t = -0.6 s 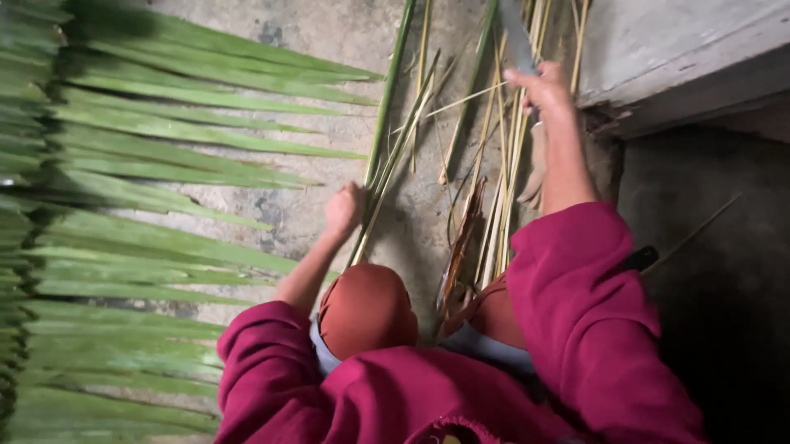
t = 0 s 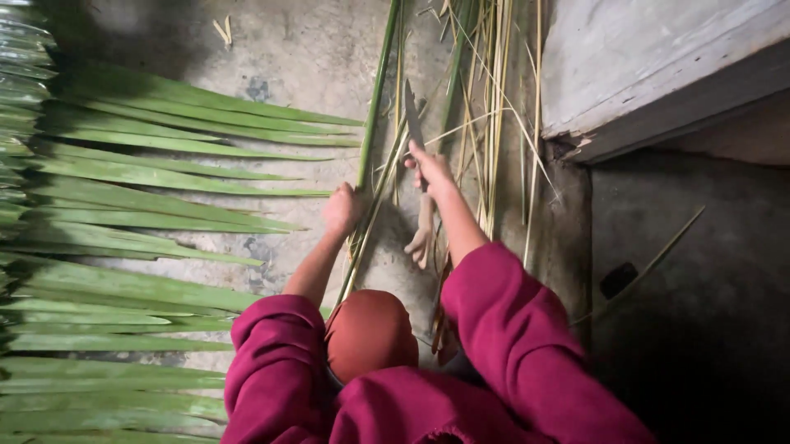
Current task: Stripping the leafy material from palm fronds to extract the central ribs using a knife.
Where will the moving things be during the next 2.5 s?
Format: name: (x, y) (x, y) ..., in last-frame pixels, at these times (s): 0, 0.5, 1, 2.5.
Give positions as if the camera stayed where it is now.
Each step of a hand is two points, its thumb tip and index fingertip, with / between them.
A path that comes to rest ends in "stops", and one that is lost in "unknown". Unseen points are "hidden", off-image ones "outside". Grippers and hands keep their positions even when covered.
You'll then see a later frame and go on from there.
knife with steel blade: (413, 128) (401, 153) (391, 171) (392, 173)
thick green palm stalk: (378, 89) (372, 81) (374, 98) (318, 231)
left hand: (361, 195)/(349, 199) (352, 176)/(348, 164) (376, 131)/(361, 125) (263, 442)/(263, 437)
right hand: (410, 142)/(413, 160) (398, 170)/(402, 183) (391, 190)/(405, 188) (396, 200)/(401, 204)

